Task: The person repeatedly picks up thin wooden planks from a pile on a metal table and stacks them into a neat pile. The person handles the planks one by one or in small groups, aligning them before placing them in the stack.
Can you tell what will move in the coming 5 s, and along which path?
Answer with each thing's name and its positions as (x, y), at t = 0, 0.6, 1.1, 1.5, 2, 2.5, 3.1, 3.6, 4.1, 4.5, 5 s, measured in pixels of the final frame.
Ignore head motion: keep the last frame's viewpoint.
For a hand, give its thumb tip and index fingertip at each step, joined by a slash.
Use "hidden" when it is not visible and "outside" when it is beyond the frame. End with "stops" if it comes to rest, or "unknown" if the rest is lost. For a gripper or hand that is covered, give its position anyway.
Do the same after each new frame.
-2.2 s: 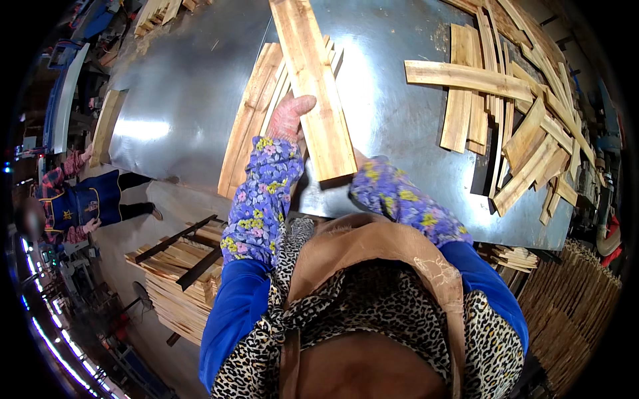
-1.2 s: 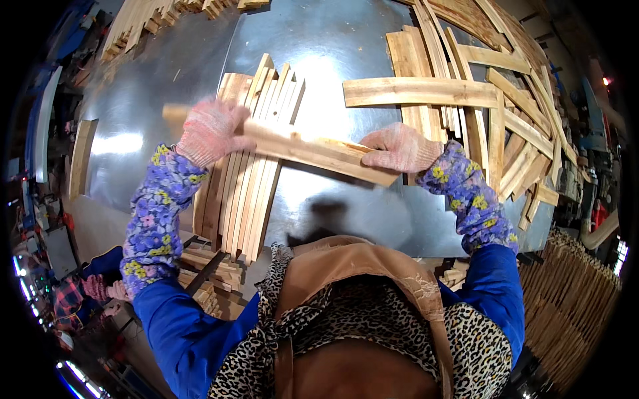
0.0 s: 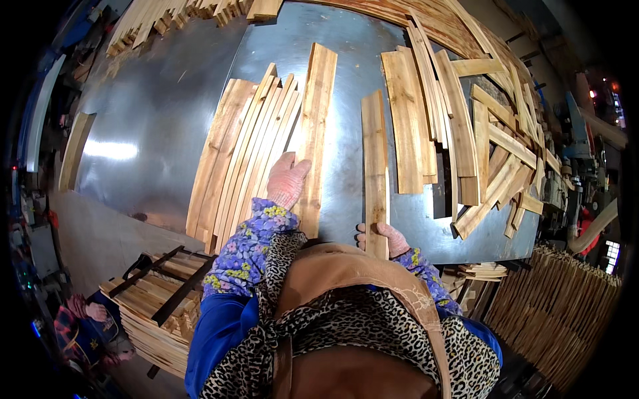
wide wooden plank: (315, 138) (327, 119) (329, 137) (337, 119) (197, 240) (333, 395) hidden hidden hidden hidden hidden
knotty wooden plank: (375, 172) (378, 145) (378, 145) (378, 145) (383, 155) (373, 156) (359, 158) (294, 252) (164, 160) (165, 167) (165, 167)
flat wooden plank: (403, 122) (403, 122) (403, 122) (403, 122) (403, 122) (403, 122) (403, 122) (403, 122) (392, 110) (282, 161) (286, 153)
brownish wooden plank: (457, 112) (457, 112) (457, 112) (457, 112) (457, 112) (457, 112) (457, 112) (457, 112) (457, 112) (457, 112) (441, 95)
left hand: (308, 163)/(301, 162) (317, 125)/(324, 130) (280, 64)/(289, 72) (351, 164)/(347, 161) (242, 268)/(234, 266) (331, 385)/(336, 386) (227, 362)/(220, 366) (261, 238)/(244, 216) (173, 180)/(159, 174) (206, 179)/(193, 173) (395, 129)/(381, 119)
right hand: (379, 224)/(363, 228) (342, 186)/(348, 176) (365, 210)/(360, 198) (352, 181)/(354, 173) (370, 185)/(386, 160) (321, 155)/(325, 134) (366, 162)/(350, 160) (328, 210)/(323, 201) (382, 156)/(397, 134) (269, 222)/(279, 188) (413, 108)/(436, 96)

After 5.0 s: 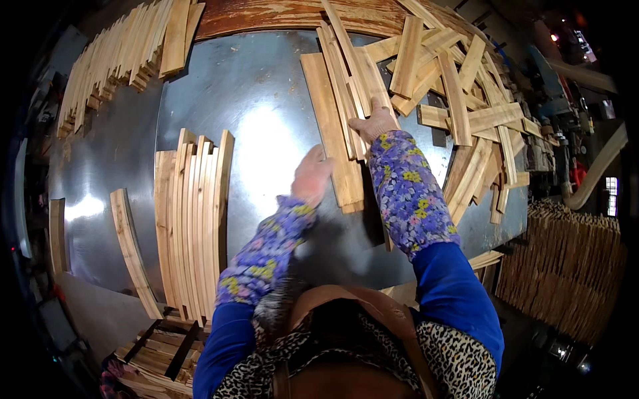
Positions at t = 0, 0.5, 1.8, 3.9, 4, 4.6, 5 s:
brownish wooden plank: (377, 105) (388, 160) hidden hidden hidden hidden hidden
thin wooden plank: (339, 92) (347, 94) (345, 84) (265, 202) (266, 202) (230, 221) (230, 221)
long pale wooden plank: hidden hidden hidden (361, 174) (361, 176) (311, 197) (308, 178)
left hand: (332, 159)/(319, 147) (357, 134)/(342, 129) (183, 215)/(177, 205) (260, 250)/(247, 235) (257, 254)/(245, 240) (304, 201)/(298, 178) (314, 198)/(299, 162)
right hand: (353, 123)/(379, 100) (393, 123)/(381, 121) (352, 134)/(371, 121) (333, 239)/(357, 215) (339, 237)/(362, 214) (351, 257)/(332, 233) (337, 230)/(315, 233)

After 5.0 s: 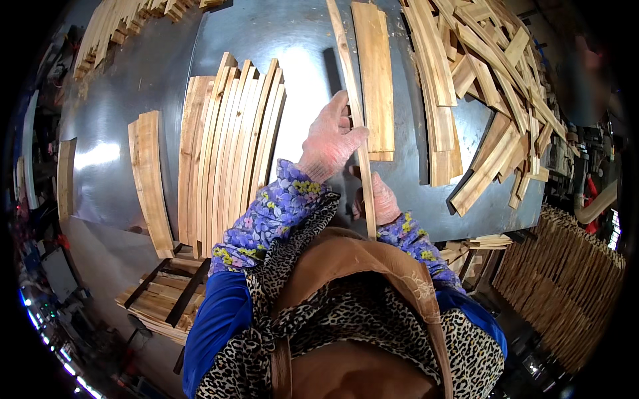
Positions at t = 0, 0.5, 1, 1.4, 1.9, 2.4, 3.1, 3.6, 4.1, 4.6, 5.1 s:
pair of wide wooden planks: (375, 80) (376, 67) (329, 116) (276, 152) hidden hidden hidden hidden hidden hidden hidden
long pale wooden plank: (355, 115) (333, 102) (296, 177) (241, 265) (294, 159) (285, 150) hidden hidden hidden hidden hidden
long wooden plank: hidden hidden hidden hidden (485, 111) (472, 60) (500, 104) stops
thin wooden plank: hidden hidden hidden hidden hidden (431, 50) (420, 53) (313, 115) (288, 141) stops
thin wooden plank: hidden hidden hidden hidden hidden hidden (448, 71) (338, 121) (295, 144) stops
light wooden plank: hidden hidden hidden hidden hidden hidden hidden (409, 95) (407, 97) (392, 76) (369, 103)
light wooden plank: hidden hidden hidden hidden hidden hidden hidden (431, 50) (425, 48) (444, 92) (405, 100)
tan wooden plank: hidden hidden hidden hidden hidden hidden hidden (416, 153) (416, 153) (416, 153) (383, 121)
left hand: (365, 133)/(350, 97) (351, 151)/(326, 109) (294, 213)/(298, 169) (243, 282)/(246, 255) (287, 218)/(280, 206) (295, 178)/(278, 147) (412, 81)/(401, 76) (316, 165)/(301, 154) (414, 153)/(405, 125) (374, 130)/(365, 103) (385, 160)/(373, 147)
right hand: (376, 173)/(351, 175) (365, 124)/(391, 99) (321, 181)/(316, 158) (265, 212)/(276, 176) (305, 192)/(305, 180) (468, 87)/(481, 60) (444, 125)/(437, 113) (336, 172)/(348, 153) (408, 87)/(432, 74) (441, 148)/(460, 131) (389, 167)/(400, 146)

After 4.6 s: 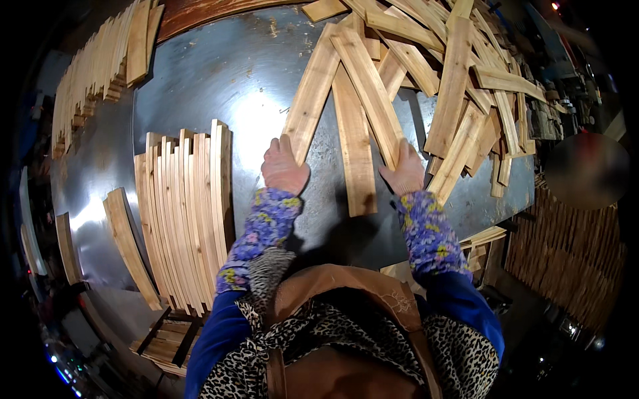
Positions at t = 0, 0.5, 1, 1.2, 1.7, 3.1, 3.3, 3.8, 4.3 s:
light wooden plank: (310, 100) (285, 140) (260, 173) (254, 188) (228, 198) hidden hidden hidden hidden
light wooden plank: (371, 98) (316, 126) (304, 176) (274, 196) (244, 207) hidden hidden hidden hidden
tan wooden plank: (354, 145) (303, 153) (298, 185) (274, 205) hidden hidden hidden hidden hidden
knotty wooden plank: hidden hidden hidden hidden hidden (323, 101) (280, 156) (301, 191) (277, 202)
small bunch of wooden planks: hidden hidden hidden hidden hidden (360, 101) (378, 130) (321, 164) (301, 176)
left hand: (300, 165)/(284, 140) (308, 199)/(303, 183) (257, 225)/(267, 210) (264, 241)/(268, 234) (274, 243)/(261, 227) (330, 126)/(328, 125) (289, 190)/(289, 183) (302, 219)/(316, 217) (323, 250)/(283, 226)
right hand: (383, 161)/(403, 134) (319, 202)/(333, 174) (310, 224)/(295, 220) (286, 249)/(278, 229) (302, 226)/(305, 206) (395, 122)/(401, 95) (420, 151)/(415, 123) (333, 174)/(310, 182) (304, 214)/(294, 204)

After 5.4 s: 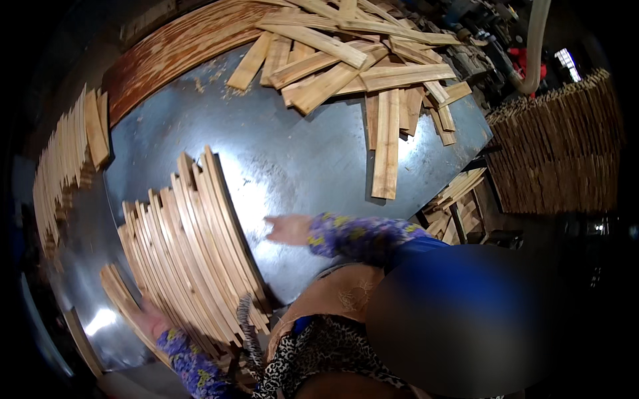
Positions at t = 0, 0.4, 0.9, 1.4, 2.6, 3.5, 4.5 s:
pair of wooden planks: (327, 78) (324, 69) (327, 87) (290, 198) (253, 223) hidden hidden
long pale wooden plank: (401, 76) (396, 67) (394, 62) (307, 113) (290, 234) hidden hidden
stack of aligned wooden planks: (190, 254) (190, 254) (190, 254) (190, 254) (190, 254) (206, 279) (223, 235)
left hand: (140, 298)/(124, 300) (285, 102)/(263, 87) (327, 144)/(292, 120) (280, 225)/(278, 213) (259, 247)/(278, 246) (153, 303)/(147, 305) (164, 282)/(174, 271)
right hand: (268, 235)/(269, 218) (364, 97)/(353, 106) (350, 99)/(347, 113) (313, 138)/(311, 129) (305, 212)/(306, 197) (249, 247)/(254, 219) (255, 144)/(258, 148)

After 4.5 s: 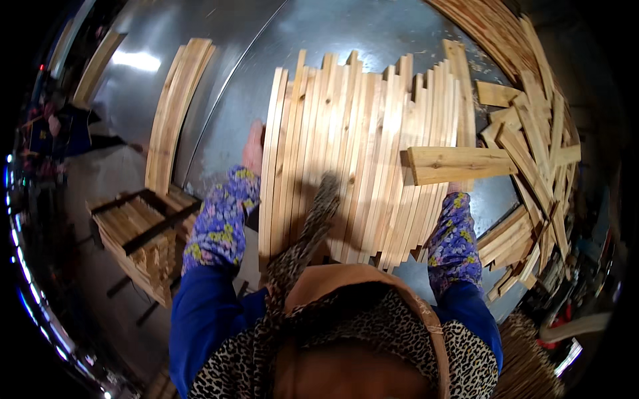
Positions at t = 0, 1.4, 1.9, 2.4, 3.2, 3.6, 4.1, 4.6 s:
stack of aligned wooden planks: (357, 162) (306, 212) (296, 152) (230, 97) (180, 77) stops
yellowish wooden plank: hidden hidden hidden hidden (189, 63) (178, 58) (169, 75) (168, 71)
reddish wooden plank: hidden hidden hidden hidden hidden hidden (232, 96) (240, 107)
left hand: (266, 122)/(282, 123) (224, 183)/(241, 165) (212, 105)/(221, 102) (165, 67)/(166, 69) (174, 101)/(162, 81) (164, 97)/(154, 87) (181, 115)/(173, 102) (154, 110)/(148, 100)
right hand: (450, 149)/(442, 149) (391, 238)/(391, 229) (371, 182)/(367, 176) (254, 130)/(285, 132) (225, 31)/(236, 39) (201, 6)/(212, 4) (245, 18)/(257, 20) (233, 91)/(265, 83)

